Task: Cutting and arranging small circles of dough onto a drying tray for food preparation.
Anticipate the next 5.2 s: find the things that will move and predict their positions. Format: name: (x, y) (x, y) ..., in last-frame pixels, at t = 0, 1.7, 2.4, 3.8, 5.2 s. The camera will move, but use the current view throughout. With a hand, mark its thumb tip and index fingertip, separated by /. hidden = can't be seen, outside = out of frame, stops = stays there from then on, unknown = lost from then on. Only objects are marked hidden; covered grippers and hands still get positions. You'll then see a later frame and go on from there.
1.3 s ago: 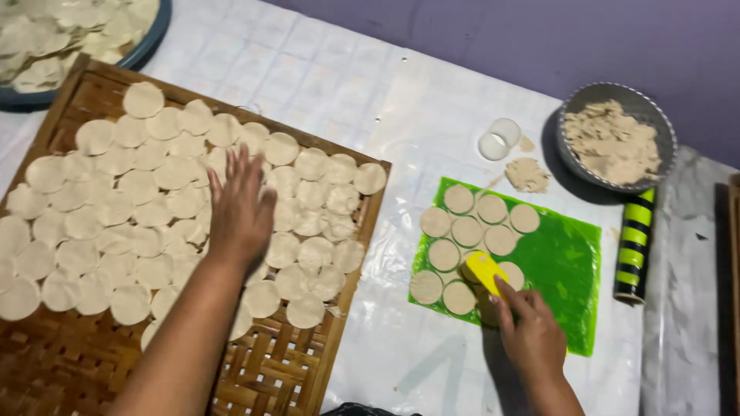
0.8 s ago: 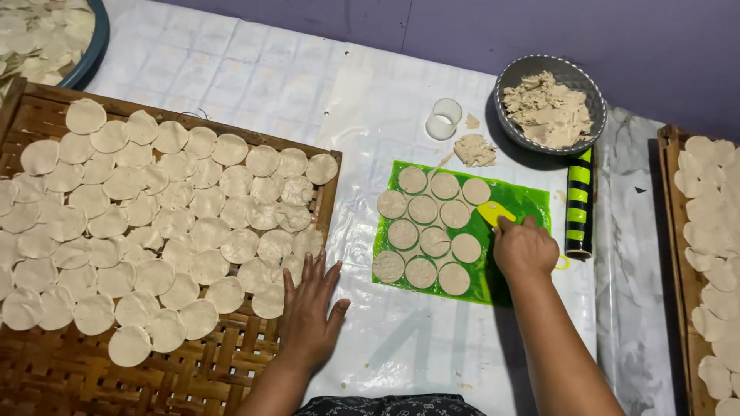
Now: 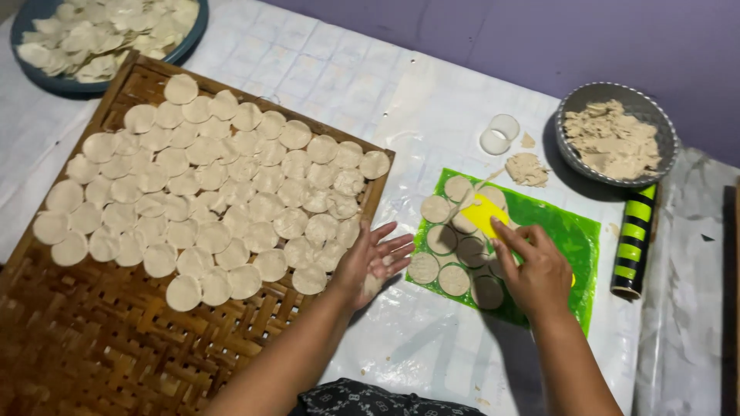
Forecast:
yellow plastic spatula: (487, 216) (475, 262) (489, 259) (536, 171) (506, 236)
dough circle: (491, 199) (153, 75) (148, 92) stops
left hand: (361, 222)/(395, 224) (145, 91)/(134, 57) (311, 221)/(292, 180) (365, 287)/(352, 252) (363, 272)/(360, 245)
right hand: (494, 244)/(493, 222) (488, 276)/(484, 263) (495, 284)/(498, 267) (549, 173)/(544, 194) (513, 261)/(521, 241)

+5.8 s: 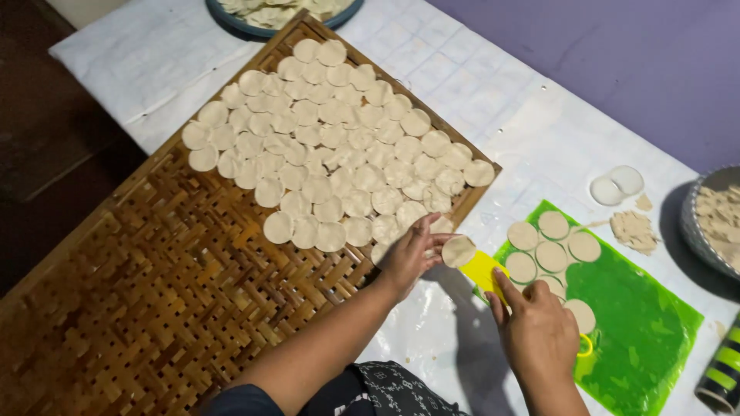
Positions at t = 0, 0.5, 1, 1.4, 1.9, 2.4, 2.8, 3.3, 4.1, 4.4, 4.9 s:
yellow plastic spatula: (483, 272) (480, 248) (509, 279) (636, 356) (593, 348) (586, 315) (624, 330) (620, 357) (655, 384) (648, 381) (664, 345)
dough circle: (458, 251) (369, 203) (374, 206) stops
dough circle: (579, 315) (579, 315) (579, 315) (579, 315) (579, 315) (566, 298) (573, 297) (586, 294) (585, 289) (580, 284) (584, 325)
left hand: (418, 219)/(437, 213) (306, 159)/(320, 147) (365, 202)/(367, 188) (441, 292)/(452, 274) (445, 300)/(458, 284) (449, 270)/(458, 258) (474, 278)/(481, 273) (592, 318)/(583, 291) (591, 292)/(586, 287) (582, 274)/(584, 272) (587, 304)/(596, 316)
right hand: (488, 297)/(496, 274) (488, 275)/(496, 252) (516, 306)/(527, 284) (637, 378)/(657, 371) (591, 370)/(609, 360) (583, 345)/(601, 329) (619, 356)/(640, 346) (613, 385)/(633, 373) (645, 412)/(668, 401) (639, 411)/(661, 398) (619, 351)/(599, 330)

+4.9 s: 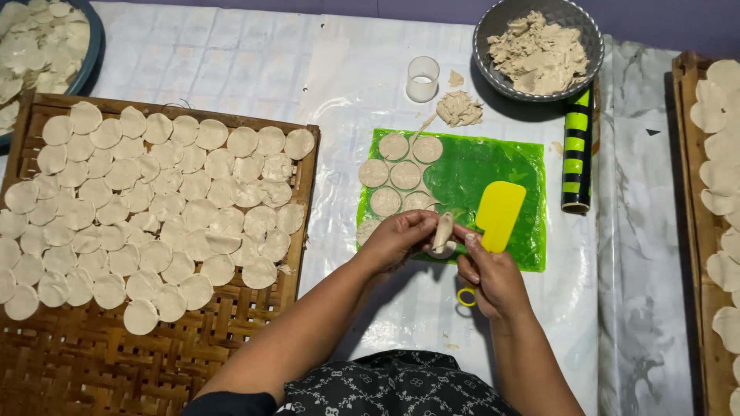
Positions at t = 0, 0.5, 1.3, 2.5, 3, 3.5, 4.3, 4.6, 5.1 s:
yellow plastic spatula: (499, 213) (486, 207) (472, 209) hidden hidden (441, 211) (446, 179) (444, 176) (408, 165)
dough circle: (443, 232) (436, 237) (417, 240) outside outside (3, 160) stops
dough circle: (427, 148) (427, 148) (427, 148) (427, 148) (427, 148) (427, 148) (427, 148) (427, 148) (400, 152)
left hand: (431, 216)/(446, 220) (420, 234)/(422, 224) (399, 230)/(407, 230) (3, 140)/(1, 140) (9, 131)/(10, 132) (31, 157)/outside (319, 277)/(310, 246) (313, 279)/(306, 250) (290, 236)/(310, 222)
right hand: (471, 240)/(454, 230) (449, 244)/(448, 237) (441, 244)/(438, 238) unknown

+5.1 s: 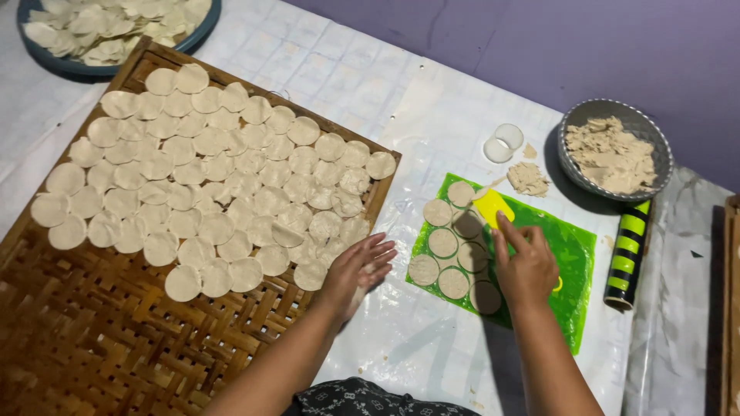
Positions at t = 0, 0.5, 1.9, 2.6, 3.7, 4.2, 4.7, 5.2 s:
yellow plastic spatula: (493, 208) (414, 239) hidden (516, 259) (516, 236) (501, 191) (536, 199) (535, 198)
dough circle: (481, 193) (383, 227) (143, 58) (120, 77) stops
left hand: (367, 243)/(382, 234) (341, 202)/(366, 201) (133, 77)/(105, 33) (326, 244)/(319, 207) (349, 290)/(350, 258) stops
right hand: (494, 233)/(500, 217) (425, 265)/(422, 244) unknown

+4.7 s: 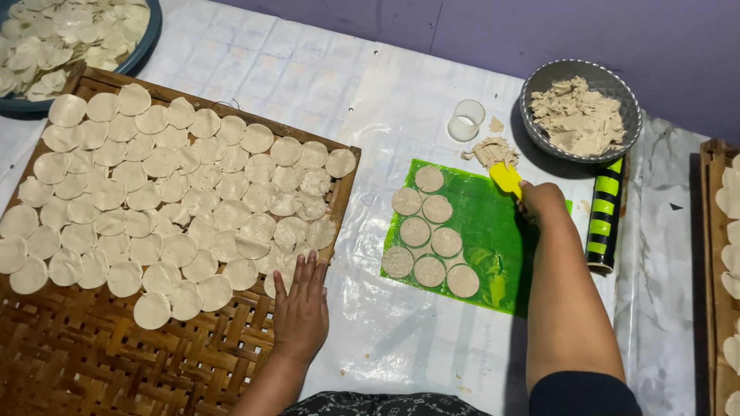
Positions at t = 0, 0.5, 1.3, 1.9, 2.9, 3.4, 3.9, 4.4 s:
yellow plastic spatula: (505, 178) (500, 177) (458, 228) (400, 225) hidden hidden (419, 254) (447, 216)
dough circle: (437, 208) (437, 208) (437, 208) (376, 220) (61, 93) (103, 59) (83, 83) (83, 83)
left hand: (322, 291)/(320, 260) (320, 291)/(320, 259) (319, 293)/(317, 263) (324, 245)/(350, 242) (81, 116)/(54, 95) (84, 69)/(55, 36) (93, 97)/(47, 53) (303, 304)/(287, 267)
right hand: (520, 181)/(522, 203) (497, 199)/(510, 179) (459, 245)/(464, 236) (410, 252)/(409, 231) unknown

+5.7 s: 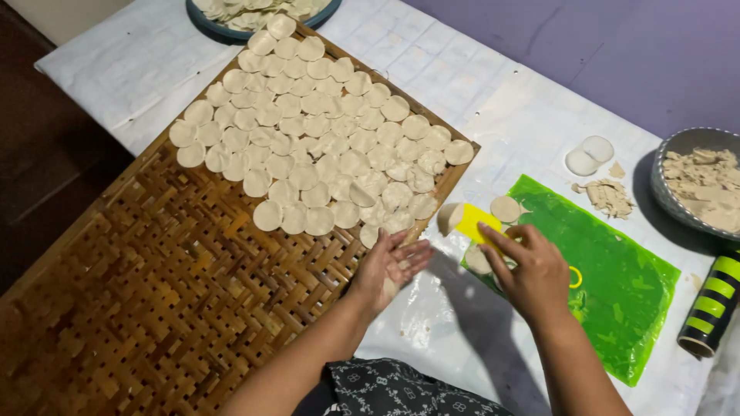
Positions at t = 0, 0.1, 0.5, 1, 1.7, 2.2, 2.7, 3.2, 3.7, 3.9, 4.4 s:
yellow plastic spatula: (478, 224) (454, 247) (422, 279) (446, 283) (459, 293) (581, 335) (558, 327) (555, 295) (471, 301) (465, 299) (460, 299)
dough circle: (450, 218) (420, 247) (387, 267) (353, 235) stops
dough circle: (537, 294) (537, 294) (537, 294) (537, 294) (537, 294) (537, 294) (537, 294) (532, 278) (434, 286) (405, 284) (335, 243)
left hand: (385, 233)/(406, 228) (371, 229)/(407, 234) (342, 245)/(367, 237) (336, 222)/(337, 204) (340, 226)/(318, 199) (414, 286)/(404, 243) (416, 285)/(406, 244) (416, 260)/(421, 240) (395, 247)/(424, 253) (374, 257)/(396, 249) (314, 243)/(312, 220)
right hand: (484, 247)/(483, 227) (461, 271)/(457, 250) (430, 301)/(429, 284) (453, 305)/(454, 288) (465, 317)/(468, 299) (573, 354)/(586, 344) (553, 343)/(564, 334) (548, 322)/(558, 305) (474, 327)/(473, 304) (469, 324)/(470, 305) (467, 324)/(468, 305)

